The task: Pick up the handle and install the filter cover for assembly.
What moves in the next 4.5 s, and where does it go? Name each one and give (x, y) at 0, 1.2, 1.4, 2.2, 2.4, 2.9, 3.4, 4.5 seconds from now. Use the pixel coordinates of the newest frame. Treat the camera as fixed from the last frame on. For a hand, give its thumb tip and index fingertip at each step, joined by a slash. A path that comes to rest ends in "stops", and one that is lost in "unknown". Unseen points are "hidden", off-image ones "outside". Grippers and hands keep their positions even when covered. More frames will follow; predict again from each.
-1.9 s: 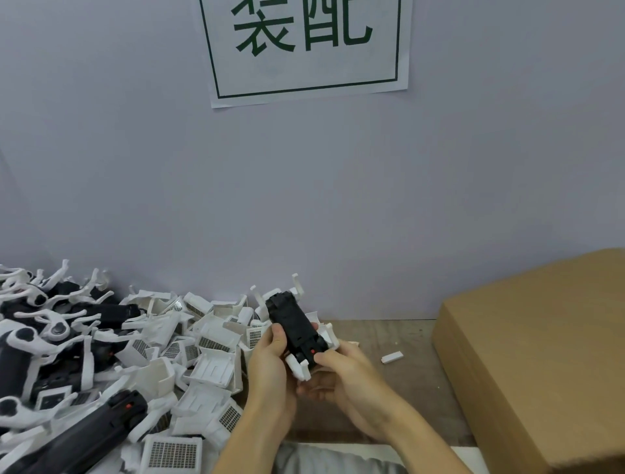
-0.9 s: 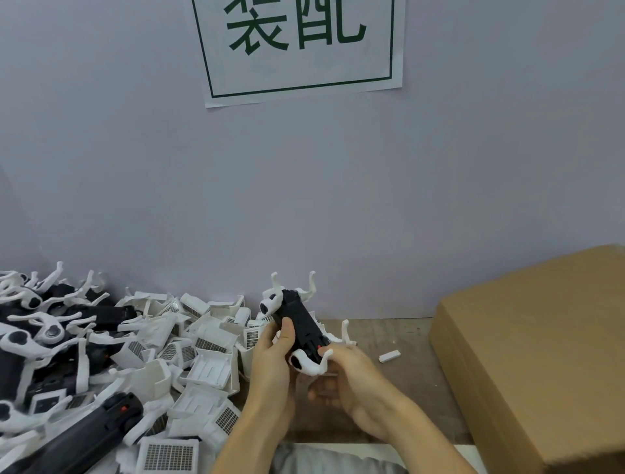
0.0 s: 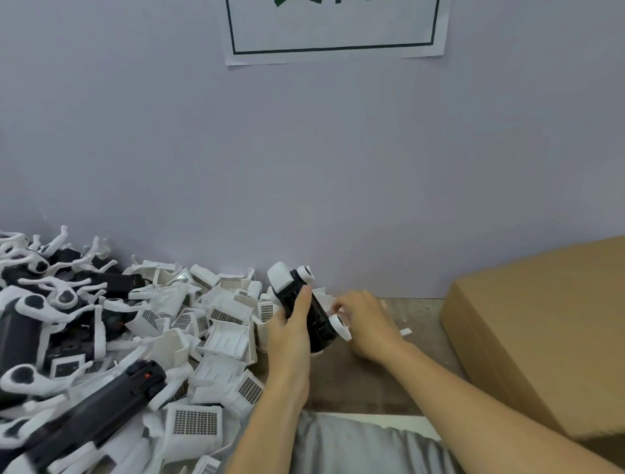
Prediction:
black handle body with white legs: (307, 311) (344, 312) (347, 314) (339, 296) (372, 294) (356, 310) (412, 279) hidden
white grille filter cover: hidden (347, 311) (347, 315) (344, 290) (383, 286) (361, 301) (427, 264) hidden
left hand: (308, 286)/(317, 293) (334, 297)/(350, 292) (341, 295)/(357, 297) (322, 288)/(348, 294) (332, 284)/(354, 315) (326, 279)/(331, 283) (305, 293)/(337, 305) (154, 288)/(143, 295)
right hand: (342, 312)/(334, 316) (354, 297)/(349, 291) (354, 298)/(337, 301) (333, 315)/(341, 287) (385, 295)/(375, 295) (370, 313)/(359, 299) (416, 291)/(425, 308) (365, 344)/(351, 344)

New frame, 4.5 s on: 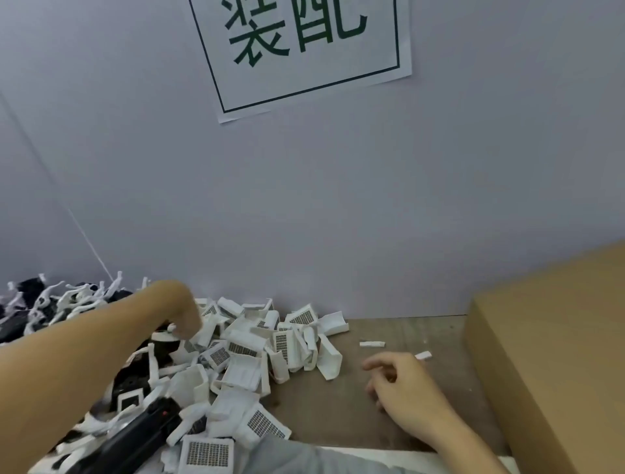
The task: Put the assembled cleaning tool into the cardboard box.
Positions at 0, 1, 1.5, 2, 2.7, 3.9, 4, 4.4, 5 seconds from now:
black handle body with white legs: hidden (310, 310) (329, 331) (381, 320) (353, 326) (321, 336) (322, 337) (320, 344) (339, 349)
left hand: (177, 326)/(169, 333) (282, 273)/(293, 292) (302, 317)/(316, 317) (355, 317)/(375, 332) (361, 329)/(364, 321) (342, 318)/(340, 327) (343, 315)/(342, 320) (312, 326)/(336, 326) (333, 327)/(351, 331)
right hand: (375, 371)/(359, 371) (366, 350)/(351, 350) (385, 331)/(358, 366) (366, 331)/(371, 308) (345, 358)/(349, 325) (355, 342)/(341, 381) (356, 342)/(332, 367) (356, 346)/(339, 336) (351, 378)/(332, 359)

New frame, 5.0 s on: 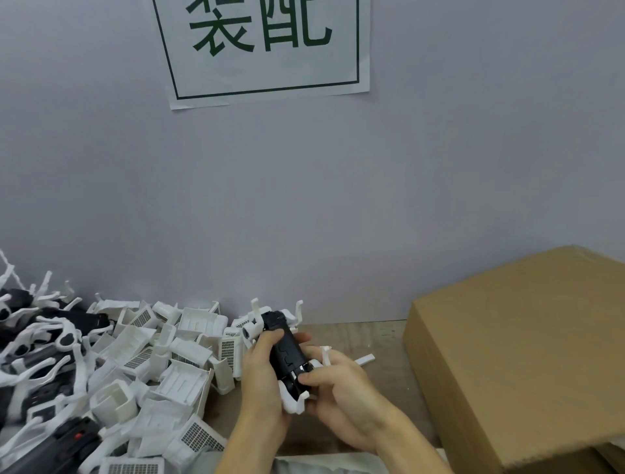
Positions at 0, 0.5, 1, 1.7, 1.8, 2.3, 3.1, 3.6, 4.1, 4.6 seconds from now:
black handle body with white legs: (286, 354) (292, 356) (289, 357) (210, 322) (212, 320) (228, 335) (327, 369) (321, 337) (324, 339) (328, 341)
white grille filter cover: (273, 366) (273, 366) (273, 366) (273, 366) (273, 366) (309, 336) (335, 349) (322, 332) (324, 340) (328, 344)
left hand: (281, 331)/(299, 335) (291, 333)/(305, 336) (287, 329)/(302, 339) (227, 283)/(230, 297) (234, 295)/(228, 314) (246, 307)/(238, 331) (319, 317)/(325, 329) (312, 313)/(305, 306) (312, 321)/(313, 305) (323, 319)/(318, 310)
right hand: (298, 382)/(279, 364) (298, 375)/(282, 355) (303, 384)/(280, 361) (311, 371)/(304, 361) (293, 363)/(296, 358) (306, 333)/(306, 343) (350, 354)/(307, 330) (326, 318)/(327, 323) (329, 327)/(324, 322) (334, 320)/(325, 320)

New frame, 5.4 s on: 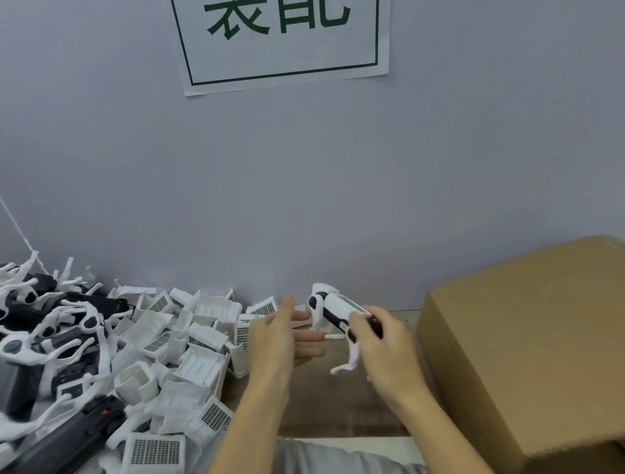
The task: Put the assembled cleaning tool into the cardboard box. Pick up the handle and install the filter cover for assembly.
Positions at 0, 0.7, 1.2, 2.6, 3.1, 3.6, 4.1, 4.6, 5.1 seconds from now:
black handle body with white legs: (344, 315) (317, 335) (549, 182) hidden hidden hidden hidden hidden hidden
white grille filter cover: (347, 307) (323, 328) hidden hidden hidden hidden hidden hidden hidden
black handle body with white legs: hidden hidden hidden hidden hidden (227, 230) (308, 320) (308, 321) (314, 325)
left hand: (290, 296)/(307, 311) (289, 305)/(295, 302) (264, 312)/(269, 297) (117, 307)/(89, 288) (100, 272)/(102, 275) (200, 237)/(210, 212) (335, 333)/(318, 322) (304, 312)/(317, 324) (318, 315)/(323, 309)
right hand: (348, 315)/(345, 324) (321, 363)/(337, 354) (545, 187)/(513, 185) (333, 363)/(316, 359) (334, 363)/(317, 359) (333, 327)/(317, 335) (353, 313)/(338, 302) (306, 363)/(315, 321) (297, 364)/(307, 323)

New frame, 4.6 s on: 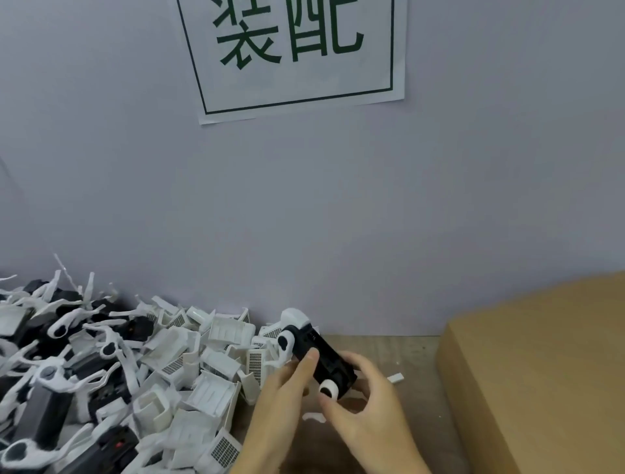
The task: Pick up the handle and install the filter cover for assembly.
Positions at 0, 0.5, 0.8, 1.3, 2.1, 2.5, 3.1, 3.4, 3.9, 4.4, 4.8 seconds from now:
black handle body with white legs: (318, 357) (325, 361) (315, 354) (361, 370) (314, 366) (296, 379) (296, 375) (301, 368) (301, 373) (276, 361) (279, 369)
left hand: (314, 347)/(327, 360) (329, 350)/(334, 342) (328, 356)/(325, 344) (361, 375)/(360, 352) (326, 365)/(349, 369) (303, 353)/(315, 363) (298, 354)/(304, 356) (306, 350)/(304, 344) (301, 354)/(304, 354) (277, 336)/(293, 335) (273, 335)/(292, 351)
right hand: (316, 403)/(325, 357) (306, 404)/(316, 359) (314, 395)/(315, 353) (356, 347)/(360, 355) (333, 361)/(315, 385) (318, 380)/(320, 369) (309, 403)/(294, 397) (313, 391)/(302, 400) (316, 401)/(305, 408) (349, 390)/(329, 381) (315, 347)/(310, 333)

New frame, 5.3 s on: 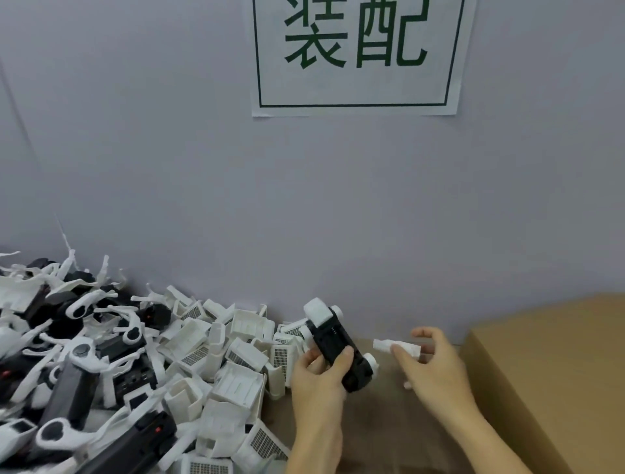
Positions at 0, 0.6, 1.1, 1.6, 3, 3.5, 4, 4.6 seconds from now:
black handle body with white legs: (336, 347) (383, 364) (369, 365) (371, 367) (379, 369) (380, 370) (386, 366) (404, 356)
white grille filter cover: (396, 348) (386, 361) (368, 369) (378, 366) (380, 374) (380, 374) (386, 365) (412, 347)
left hand: (351, 352)/(335, 345) (387, 349)/(395, 346) (379, 352)/(379, 344) (365, 344)/(380, 340) (370, 353)/(387, 345) (371, 351)/(384, 355) (379, 366)/(388, 356) (346, 344)/(377, 355)
right hand: (393, 343)/(408, 331) (375, 343)/(401, 316) (381, 349)/(367, 349) (381, 350)/(380, 344) (386, 351)/(371, 343) (381, 351)/(370, 343) (392, 342)/(379, 347) (407, 358)/(405, 375)

